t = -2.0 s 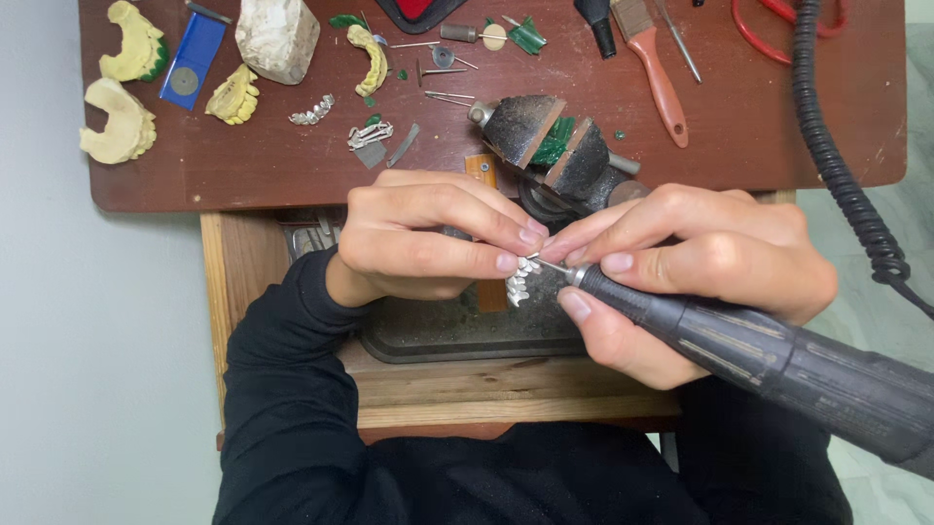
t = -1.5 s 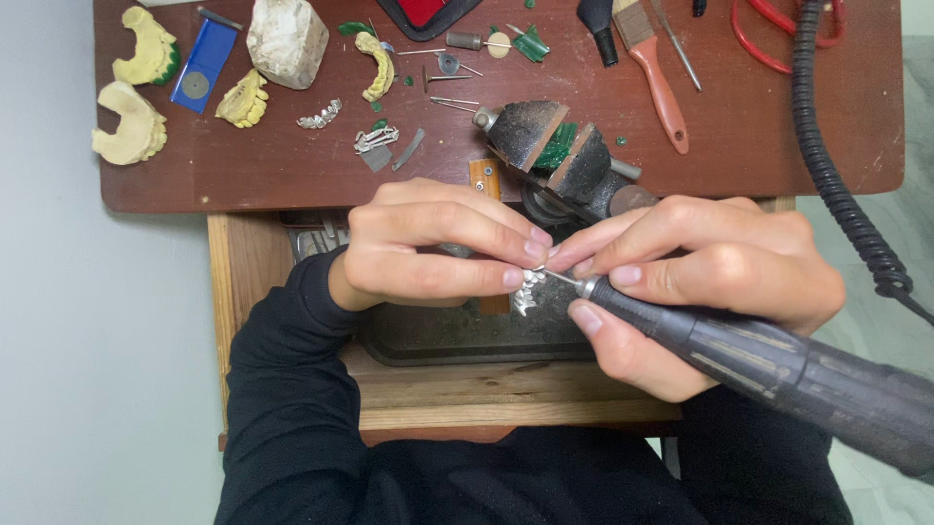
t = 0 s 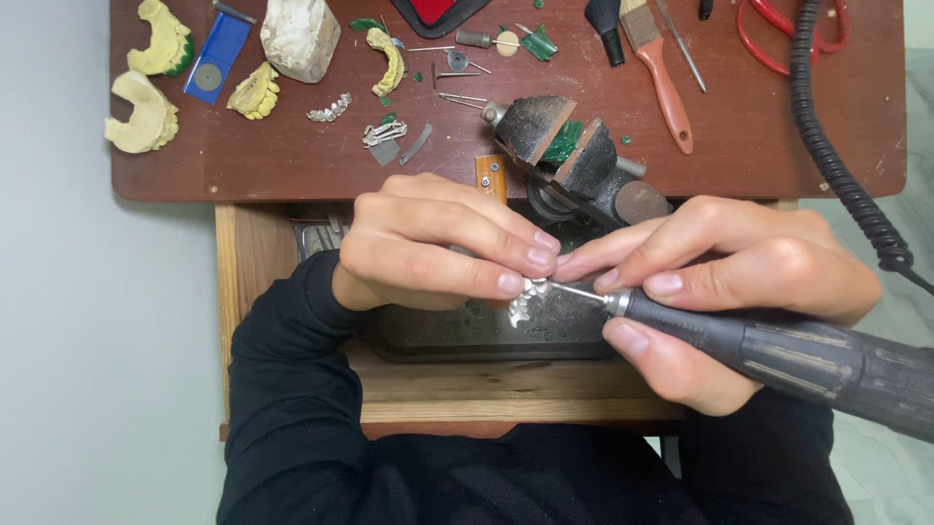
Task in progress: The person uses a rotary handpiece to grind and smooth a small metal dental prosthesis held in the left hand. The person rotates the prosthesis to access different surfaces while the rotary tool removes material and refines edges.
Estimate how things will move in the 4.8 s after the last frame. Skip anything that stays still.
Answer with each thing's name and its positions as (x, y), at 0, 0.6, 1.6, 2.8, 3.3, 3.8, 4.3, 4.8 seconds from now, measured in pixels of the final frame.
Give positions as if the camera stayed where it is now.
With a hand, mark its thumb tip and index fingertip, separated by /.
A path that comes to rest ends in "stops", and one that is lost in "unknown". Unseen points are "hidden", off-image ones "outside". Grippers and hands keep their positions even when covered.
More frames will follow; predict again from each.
small silver dental prosthesis: (525, 299) (540, 303) (538, 309) (536, 323) (538, 323) (533, 323) stops
black rotary handpiece with coiled cord: (773, 354) (765, 388) (780, 379) (774, 357) (768, 375) (767, 379) (774, 372) (766, 388)
left hand: (516, 290)/(523, 283) (542, 294)/(534, 291) (540, 301)/(528, 291) (529, 308)/(533, 306) (527, 308)/(539, 298) (529, 308)/(535, 302) stops
right hand: (615, 315)/(667, 288) (596, 320)/(647, 308) (618, 328)/(670, 309) (631, 327)/(670, 300) (597, 328)/(647, 305) (595, 337)/(647, 311) (616, 340)/(658, 312) (592, 343)/(644, 317)

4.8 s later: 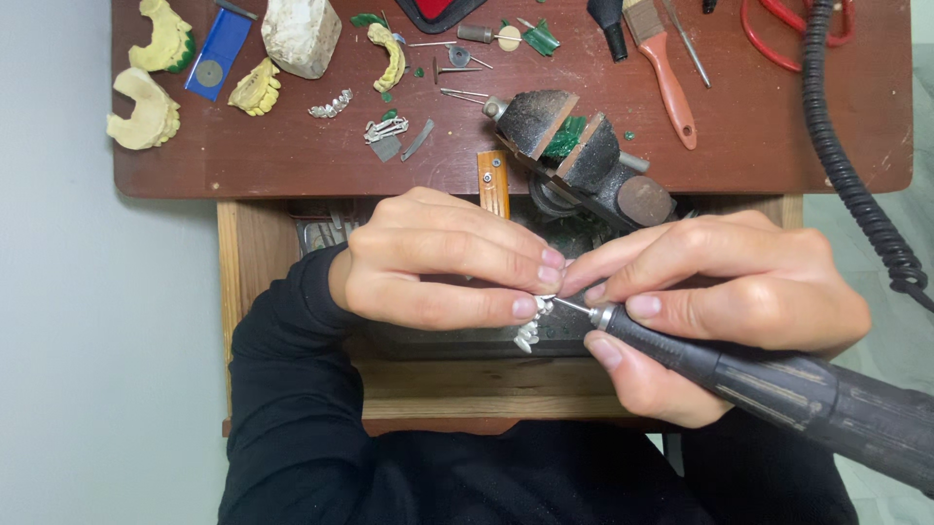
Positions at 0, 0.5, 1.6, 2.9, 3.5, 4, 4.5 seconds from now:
black rotary handpiece with coiled cord: (768, 384) (764, 392) (764, 393) (762, 405) (779, 382) (767, 392) (765, 396)
right hand: (592, 338)/(644, 312) (595, 337)/(643, 314) (592, 336)/(640, 318) (592, 344)/(643, 328) (615, 342)/(663, 318) (592, 338)/(643, 317) (594, 329)/(640, 316)

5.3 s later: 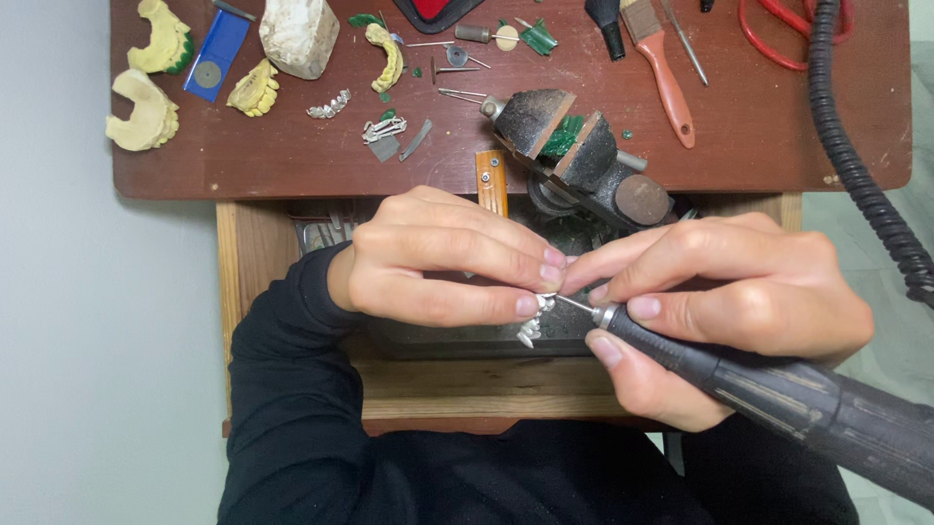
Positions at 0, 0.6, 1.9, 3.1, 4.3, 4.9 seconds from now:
small silver dental prosthesis: (534, 319) (528, 318) (529, 325) (536, 320) (518, 331) (517, 334)
left hand: (532, 305)/(535, 302) (524, 306)/(529, 299) (522, 308)/(525, 305) (539, 315)/(530, 307) (499, 317)/(517, 320) (505, 318)/(516, 322)
right hand: (596, 332)/(644, 319) (606, 335)/(658, 306) (608, 338)/(661, 310) (608, 338)/(656, 314) (592, 353)/(641, 325) (594, 355)/(639, 330)

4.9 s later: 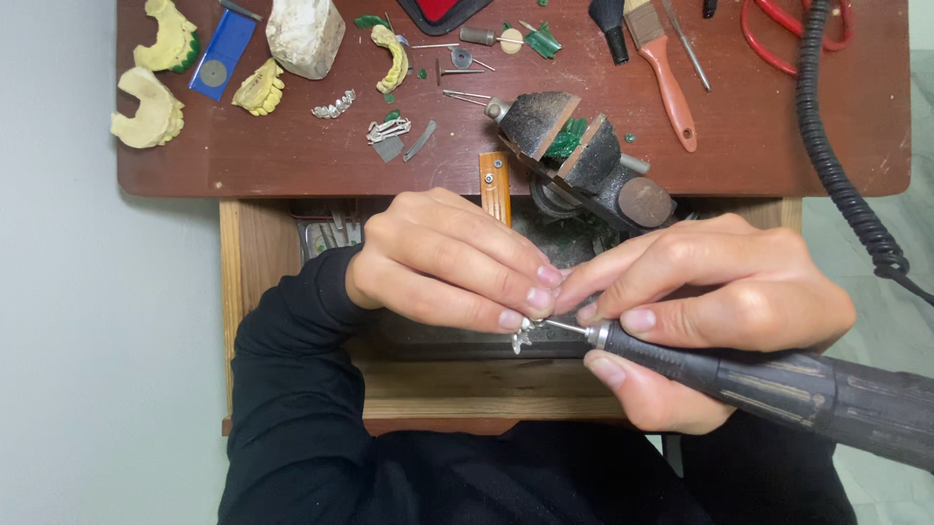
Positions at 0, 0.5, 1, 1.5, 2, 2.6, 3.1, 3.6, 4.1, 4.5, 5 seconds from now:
small silver dental prosthesis: (522, 332) (522, 329) (525, 325) (527, 323) (536, 320) (554, 264) (537, 232) (550, 276) (556, 270) stops
black rotary handpiece with coiled cord: (768, 385) (768, 383) (770, 384) (767, 393) (770, 409) (778, 389) (780, 400) (778, 420) (768, 409) stops
left hand: (510, 317)/(522, 321) (510, 316)/(519, 315) (518, 312)/(523, 314) (523, 316)/(519, 314) (520, 315)/(519, 324) (528, 285)/(537, 284) (538, 242)/(489, 191) (556, 307)/(537, 269) (558, 308)/(535, 278) (560, 307)/(538, 282) (550, 290)/(541, 281)
right hand: (599, 354)/(644, 330) (596, 350)/(645, 328) (601, 350)/(653, 323) (596, 353)/(645, 325) (603, 358)/(654, 332) (619, 326)/(673, 309) (607, 341)/(656, 321) (605, 334)/(673, 323) (582, 325)/(652, 311) (593, 334)/(659, 317) (591, 333)/(658, 322)

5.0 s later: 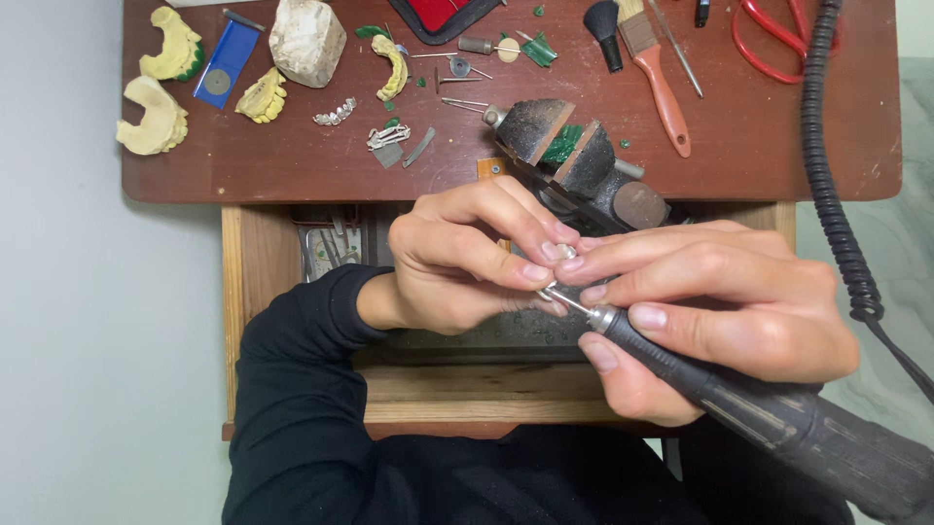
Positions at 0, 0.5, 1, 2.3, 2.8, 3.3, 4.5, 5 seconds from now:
small silver dental prosthesis: (555, 274) (554, 279) (553, 281) (541, 304) (544, 305) (545, 302) (550, 300) (556, 310)
black rotary handpiece with coiled cord: (759, 410) (762, 411) (764, 411) (775, 356) (770, 367) (770, 376) (777, 370) (787, 373)
left hand: (546, 292)/(537, 282) (556, 306)/(543, 280) (563, 313)/(542, 280) (549, 341)/(534, 278) (552, 342)/(538, 279) (553, 336)/(537, 277) (540, 330)/(539, 282) (546, 341)/(547, 286)
right hand: (587, 333)/(650, 321) (597, 336)/(655, 320) (603, 323)/(663, 319) (623, 326)/(671, 299) (606, 330)/(659, 301) (607, 328)/(662, 306) (602, 332)/(666, 298) (631, 342)/(683, 312)

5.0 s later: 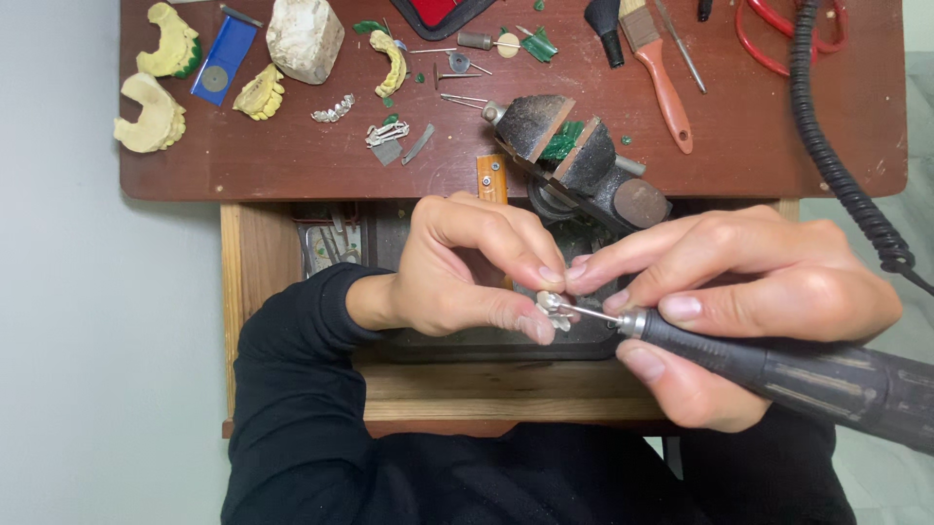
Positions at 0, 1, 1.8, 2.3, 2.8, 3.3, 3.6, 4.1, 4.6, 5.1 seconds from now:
small silver dental prosthesis: (555, 309) (547, 315) (545, 310) (544, 311) (544, 311) (542, 314) (544, 315) (546, 316) (555, 318) (545, 289)
black rotary handpiece with coiled cord: (788, 373) (776, 417) (773, 406) (773, 402) (772, 397) (776, 363) (774, 367) (771, 378) (785, 440) (779, 401)
left hand: (544, 341)/(545, 285) (545, 352)/(526, 308) (546, 343)/(525, 302) (546, 347)/(527, 303) (549, 349)/(531, 300) (540, 349)/(531, 292) (541, 350)/(532, 293) (542, 351)/(532, 297) (535, 353)/(528, 319) (539, 326)/(526, 289)
right hand: (630, 342)/(683, 311) (616, 355)/(674, 341) (609, 347)/(667, 332) (604, 347)/(659, 331) (612, 343)/(664, 330) (629, 344)/(680, 312) (616, 337)/(667, 312) (613, 346)/(662, 322) (646, 393)/(692, 369) (633, 362)/(673, 335)

